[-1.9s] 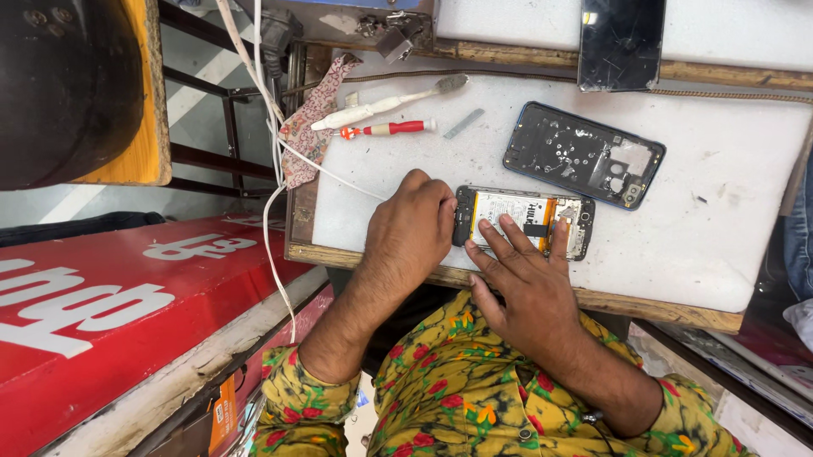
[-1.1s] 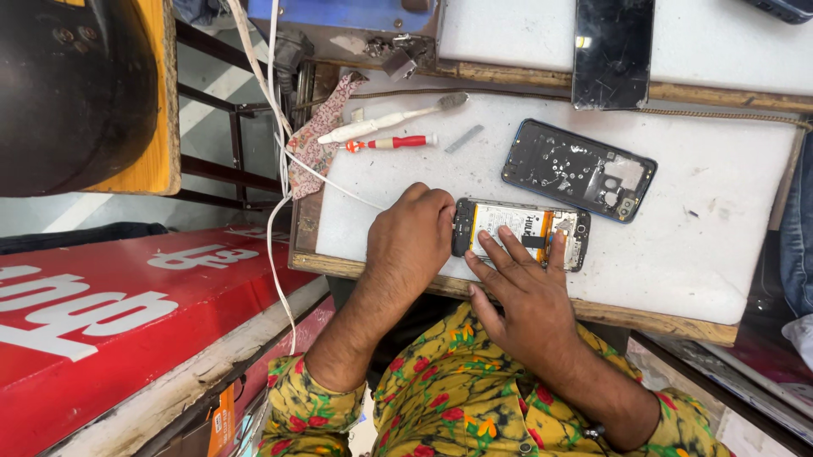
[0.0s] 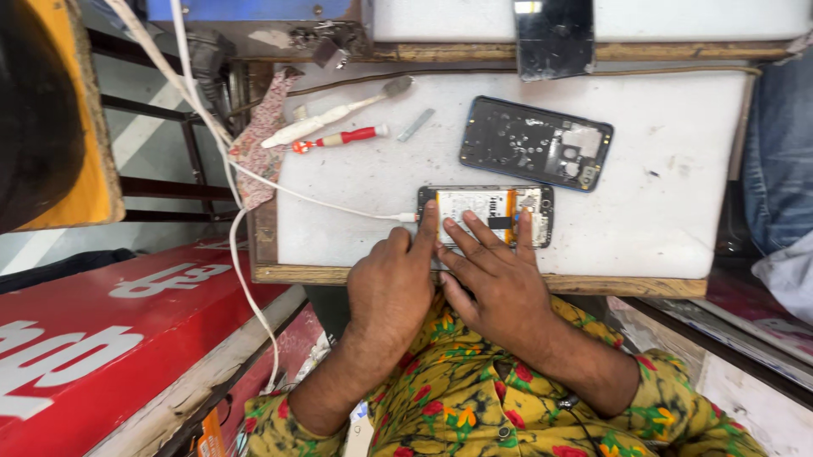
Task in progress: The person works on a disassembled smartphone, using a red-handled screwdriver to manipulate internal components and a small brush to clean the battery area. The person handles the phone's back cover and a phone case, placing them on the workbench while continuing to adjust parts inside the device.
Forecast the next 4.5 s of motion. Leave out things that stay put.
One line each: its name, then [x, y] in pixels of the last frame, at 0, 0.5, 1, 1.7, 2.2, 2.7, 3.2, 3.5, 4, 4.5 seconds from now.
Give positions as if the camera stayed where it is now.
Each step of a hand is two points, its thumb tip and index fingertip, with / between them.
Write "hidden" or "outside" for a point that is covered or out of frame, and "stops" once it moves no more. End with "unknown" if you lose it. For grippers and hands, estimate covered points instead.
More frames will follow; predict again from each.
phone back cover with GOAT print: [536, 143] [536, 143] [536, 143] [536, 143] [541, 135] [654, 107] [639, 171] [631, 159] stops
left hand: [425, 261]/[431, 208] [419, 267]/[426, 212] [423, 278]/[431, 220] [408, 262]/[424, 212] [409, 264]/[426, 209] [408, 264]/[425, 207] [406, 260]/[423, 207] [409, 260]/[425, 210] [424, 274]/[430, 215] [428, 279]/[430, 220]
right hand: [442, 276]/[433, 241] [444, 274]/[438, 244] [444, 276]/[438, 246] [586, 201]/[588, 174] [599, 186]/[609, 174] [744, 143]/[725, 141] [736, 149]/[715, 153] [750, 153]/[739, 140] [445, 258]/[439, 215] [437, 258]/[433, 214]

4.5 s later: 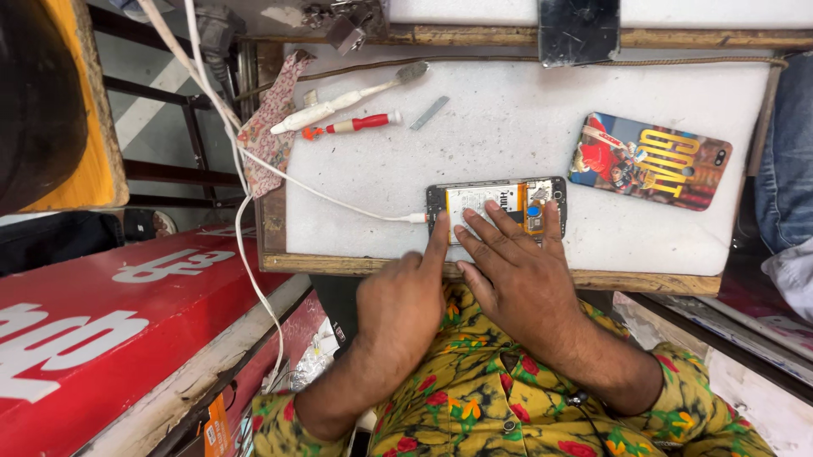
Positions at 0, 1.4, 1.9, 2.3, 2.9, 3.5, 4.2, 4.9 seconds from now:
left hand: [435, 277]/[439, 216] [440, 217]/[431, 204] [436, 222]/[433, 204] [437, 223]/[429, 208] [426, 214]/[415, 202] [428, 212]/[413, 202] [427, 211]/[415, 200] [429, 197]/[420, 189]
right hand: [447, 257]/[444, 211] [472, 263]/[460, 230] [466, 255]/[454, 216] [464, 257]/[453, 220] [465, 262]/[454, 232] [466, 261]/[454, 229] [458, 258]/[443, 221] [467, 259]/[455, 227]

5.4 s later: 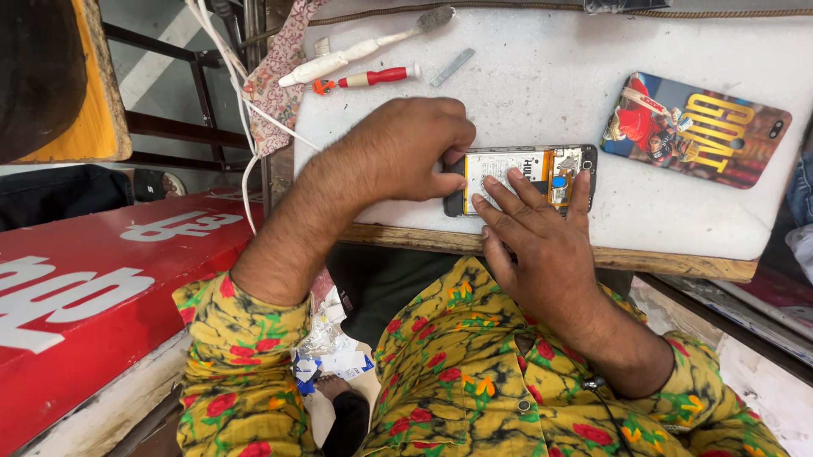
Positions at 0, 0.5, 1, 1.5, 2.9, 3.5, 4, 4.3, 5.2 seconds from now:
opened smartphone with exposed battery: [520, 180] [519, 184] [524, 186] [508, 185] [512, 186] [505, 180] [501, 180] [504, 184] [511, 183]
left hand: [451, 177]/[439, 162] [442, 188]/[444, 173] [455, 198]/[451, 183] [435, 221]/[427, 192] [466, 250]/[467, 220] [109, 153]/[88, 149] [145, 164]/[86, 145] [20, 150]/outside [447, 224]/[447, 187]
right hand: [488, 234]/[476, 201] [486, 236]/[473, 202] [481, 230]/[469, 194] [476, 227]/[468, 182] [519, 227]/[517, 201] [513, 224]/[509, 196] [503, 222]/[498, 189] [502, 218]/[497, 185] [520, 224]/[513, 199]

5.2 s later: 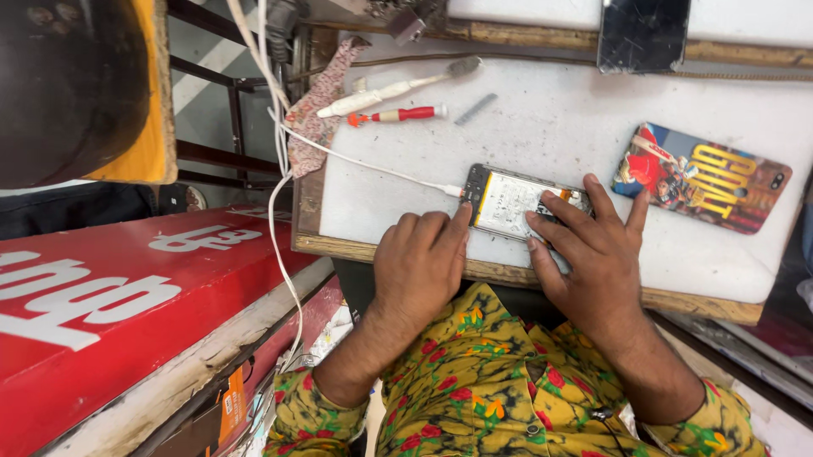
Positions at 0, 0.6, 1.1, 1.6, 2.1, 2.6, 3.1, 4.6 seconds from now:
red-handled screwdriver: [395, 116] [395, 116] [400, 117] [436, 212] [453, 215] [482, 233] [492, 236] [495, 233]
left hand: [467, 240]/[470, 206] [460, 247]/[462, 223] [391, 120]/[397, 95] [454, 225]/[403, 182] [469, 225]/[438, 197] [483, 250]/[491, 246] [492, 251]/[514, 243] [491, 251]/[513, 243]
right hand: [535, 244]/[530, 221] [544, 246]/[531, 223] [553, 249]/[535, 235] [494, 253]/[483, 217] [497, 251]/[487, 213] [502, 253]/[490, 215] stops

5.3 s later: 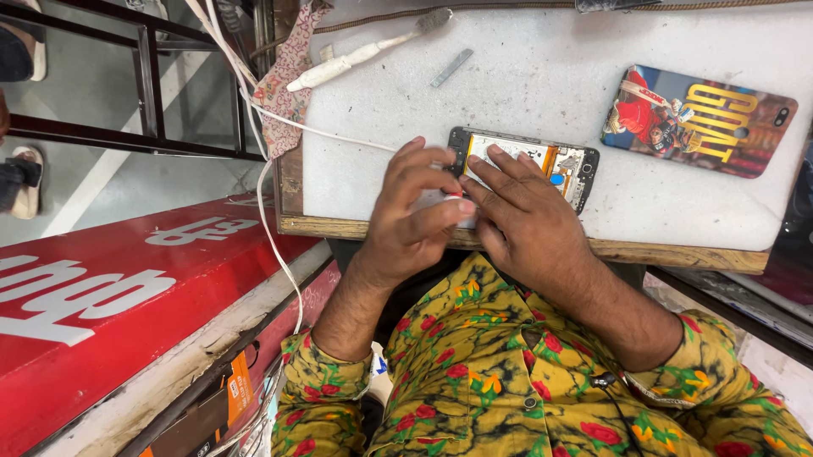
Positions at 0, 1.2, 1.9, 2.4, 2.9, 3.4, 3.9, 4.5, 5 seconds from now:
red-handled screwdriver: [455, 196] [349, 169] [400, 86] [372, 92] stops
left hand: [468, 220]/[465, 207] [337, 181]/[354, 153] [400, 102]/[422, 61] [479, 214]/[495, 141] [484, 224]/[498, 151] [483, 220]/[494, 154] [545, 254]/[558, 203] [538, 253]/[554, 204] [476, 188]/[483, 150]
right hand: [479, 220]/[464, 179] [490, 222]/[465, 205] [491, 230]/[474, 226] [648, 197]/[645, 190] [700, 238]/[687, 216] outside [645, 206]/[639, 186] [570, 219]/[576, 169] [565, 223]/[566, 182]

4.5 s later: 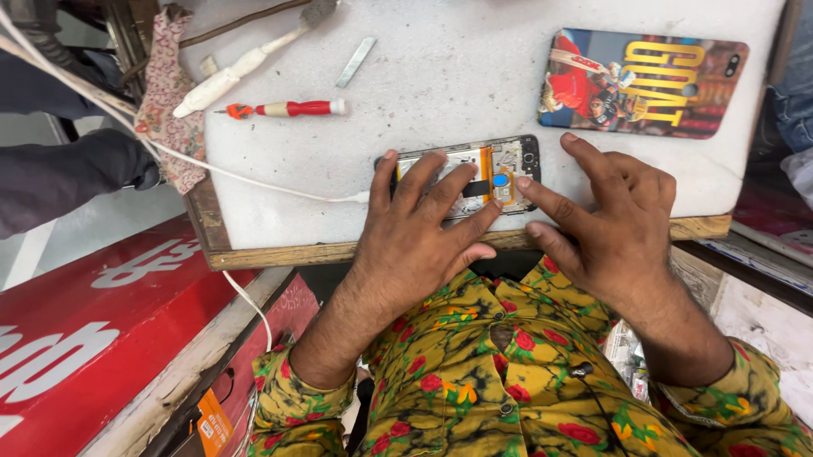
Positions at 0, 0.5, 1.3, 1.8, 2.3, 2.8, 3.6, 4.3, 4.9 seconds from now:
red-handled screwdriver: [283, 109] [283, 109] [252, 99] [107, 48] [140, 38] [120, 42] [121, 43] [126, 47] [117, 48]
left hand: [488, 258]/[496, 206] [403, 208]/[397, 171] [252, 114]/[229, 95] [131, 11]/[115, 17] outside/[118, 10] outside/[106, 17] [129, 9]/[134, 49] outside/[141, 31] [134, 0]/[140, 30]
right hand: [514, 221]/[509, 169] [513, 222]/[506, 180] [528, 216]/[539, 169] [533, 213]/[544, 167] [536, 213]/[546, 167] stops

